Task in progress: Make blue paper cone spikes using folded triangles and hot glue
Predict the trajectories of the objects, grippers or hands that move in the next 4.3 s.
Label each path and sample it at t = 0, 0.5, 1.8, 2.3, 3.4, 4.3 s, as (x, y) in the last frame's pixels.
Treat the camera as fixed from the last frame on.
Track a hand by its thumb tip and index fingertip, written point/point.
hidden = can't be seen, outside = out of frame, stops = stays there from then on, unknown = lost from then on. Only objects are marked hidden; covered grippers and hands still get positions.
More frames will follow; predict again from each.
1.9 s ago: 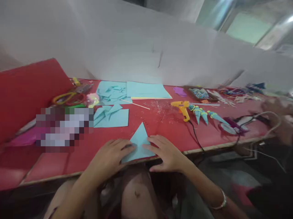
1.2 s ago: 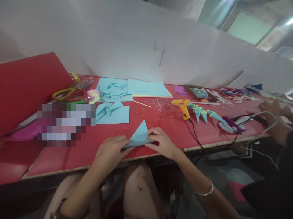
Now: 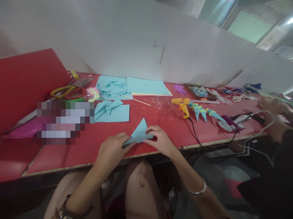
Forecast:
blue paper sheet folded into a triangle: (141, 132) (140, 133) (140, 132) (139, 133) (141, 133) (149, 134)
left hand: (133, 141)/(129, 145) (129, 140)/(120, 148) (104, 153)/(127, 147) (97, 154)/(123, 146) (98, 155)/(122, 149) (141, 135)/(145, 127)
right hand: (143, 140)/(145, 140) (145, 137)/(150, 140) (148, 135)/(149, 139) (145, 139)/(134, 140) (162, 141)/(150, 139) (157, 123)/(148, 125)

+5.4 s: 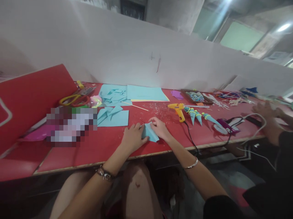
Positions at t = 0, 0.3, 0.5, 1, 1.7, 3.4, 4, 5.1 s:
blue paper sheet folded into a triangle: (148, 133) (148, 133) (148, 133) (148, 134) (148, 134) (140, 133) (140, 135) (137, 139)
blue paper offcut strip: hidden hidden hidden (153, 128) (156, 128) (118, 101) (115, 96) (116, 98)
left hand: (147, 136)/(144, 125) (146, 135)/(144, 124) (145, 135)/(144, 124) (146, 135)/(144, 124) (146, 135)/(144, 124) (116, 100)/(113, 105) (113, 94)/(114, 92) (129, 145)/(130, 149)
right hand: (151, 124)/(148, 122) (152, 125)/(149, 122) (154, 125)/(152, 121) (154, 129)/(154, 119) (157, 134)/(158, 121) (141, 136)/(132, 126) (139, 142)/(136, 130) (145, 143)/(141, 145)

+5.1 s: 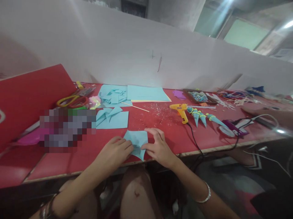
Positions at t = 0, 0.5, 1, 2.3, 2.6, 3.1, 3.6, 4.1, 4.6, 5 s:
left hand: (128, 149)/(129, 153) (128, 152)/(129, 154) (129, 148)/(123, 155) (124, 144)/(121, 150) (123, 145)/(126, 142) (123, 149)/(133, 140) (117, 154)/(133, 140) (113, 156)/(131, 139) (113, 157)/(131, 139) (116, 157)/(131, 139)
right hand: (145, 147)/(142, 149) (143, 148)/(139, 150) (141, 144)/(147, 149) (141, 140)/(143, 142) (140, 139)/(143, 142) (140, 139)/(142, 141) (140, 139)/(142, 141) (128, 155)/(119, 155) (136, 154)/(127, 154) (157, 148)/(144, 148)

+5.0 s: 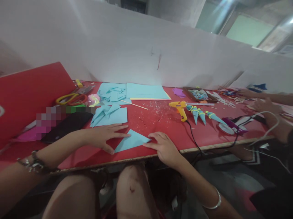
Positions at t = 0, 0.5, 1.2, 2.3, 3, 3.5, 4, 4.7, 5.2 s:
blue paper sheet folded into a triangle: (132, 141) (132, 140) (138, 151) (134, 113) (128, 121) (132, 116) (133, 115) (131, 122) (124, 115)
left hand: (114, 154)/(129, 136) (112, 152)/(129, 136) (135, 147)/(139, 134) (111, 110)/(111, 113) (119, 116)/(120, 118) unknown
right hand: (155, 145)/(143, 144) (161, 144)/(151, 141) (153, 153)/(149, 152) (140, 104)/(142, 107) (129, 115)/(129, 118) (135, 110)/(133, 113) (135, 109)/(134, 112) (130, 114)/(130, 116) unknown

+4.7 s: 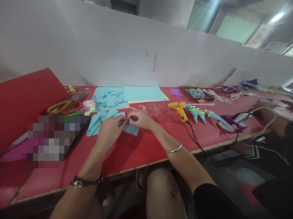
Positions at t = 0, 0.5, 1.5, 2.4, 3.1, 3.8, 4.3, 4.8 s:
blue paper sheet folded into a triangle: (131, 128) (123, 121) (128, 124) (122, 119) (119, 122) (123, 116) (121, 115) (119, 110)
left hand: (126, 120)/(126, 123) (116, 118)/(115, 122) (118, 125)/(117, 130) (125, 123)/(125, 119) (117, 117)/(120, 117) (120, 120)/(118, 126) (114, 117)/(113, 123) (117, 117)/(114, 121)

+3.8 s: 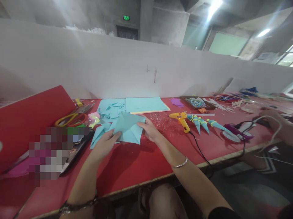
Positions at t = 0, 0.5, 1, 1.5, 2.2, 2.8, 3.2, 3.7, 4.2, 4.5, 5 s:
blue paper sheet folded into a triangle: (127, 128) (125, 127) (123, 123) (121, 123) (123, 122) (124, 123) (124, 123) (124, 126) (130, 127) (127, 129) (122, 130)
left hand: (124, 132)/(122, 138) (118, 130)/(117, 135) (121, 129)/(118, 133) (122, 129)/(120, 136) (124, 130)/(121, 135) (127, 130)/(124, 136) (126, 130)/(125, 133) (127, 131)/(124, 134) (127, 132)/(126, 134) (132, 136)/(128, 134) (127, 130)/(125, 136)
right hand: (135, 124)/(135, 118) (138, 128)/(133, 123) (133, 124)/(135, 129) (131, 125)/(132, 121) (128, 128)/(128, 131) (128, 128)/(129, 132) (127, 129)/(129, 131) (126, 131)/(131, 134) (127, 134)/(130, 136) (128, 136)/(128, 135) (124, 138)/(123, 136)

